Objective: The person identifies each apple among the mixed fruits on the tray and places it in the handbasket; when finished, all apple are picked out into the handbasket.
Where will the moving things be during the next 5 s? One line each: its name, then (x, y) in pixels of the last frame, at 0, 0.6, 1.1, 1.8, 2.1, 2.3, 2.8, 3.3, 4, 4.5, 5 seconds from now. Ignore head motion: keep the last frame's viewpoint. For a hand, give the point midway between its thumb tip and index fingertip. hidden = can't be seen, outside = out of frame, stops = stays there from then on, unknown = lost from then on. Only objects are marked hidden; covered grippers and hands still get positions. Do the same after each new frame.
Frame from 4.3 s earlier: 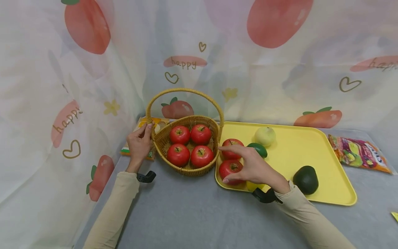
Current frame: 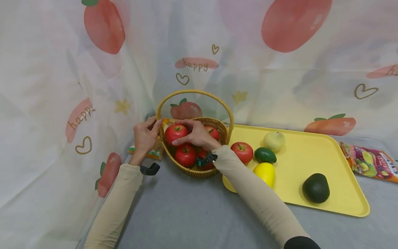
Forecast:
right hand: (181, 132) (179, 136) (179, 139) (179, 139) (179, 139) (184, 138) (230, 142) (247, 143) (244, 152) (248, 150) (246, 150)

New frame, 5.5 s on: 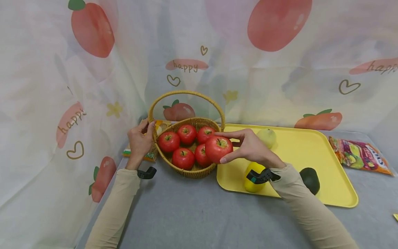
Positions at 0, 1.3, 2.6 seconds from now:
red apple: (219, 149) (190, 139) (190, 137)
right hand: (224, 147) (194, 135) (194, 134)

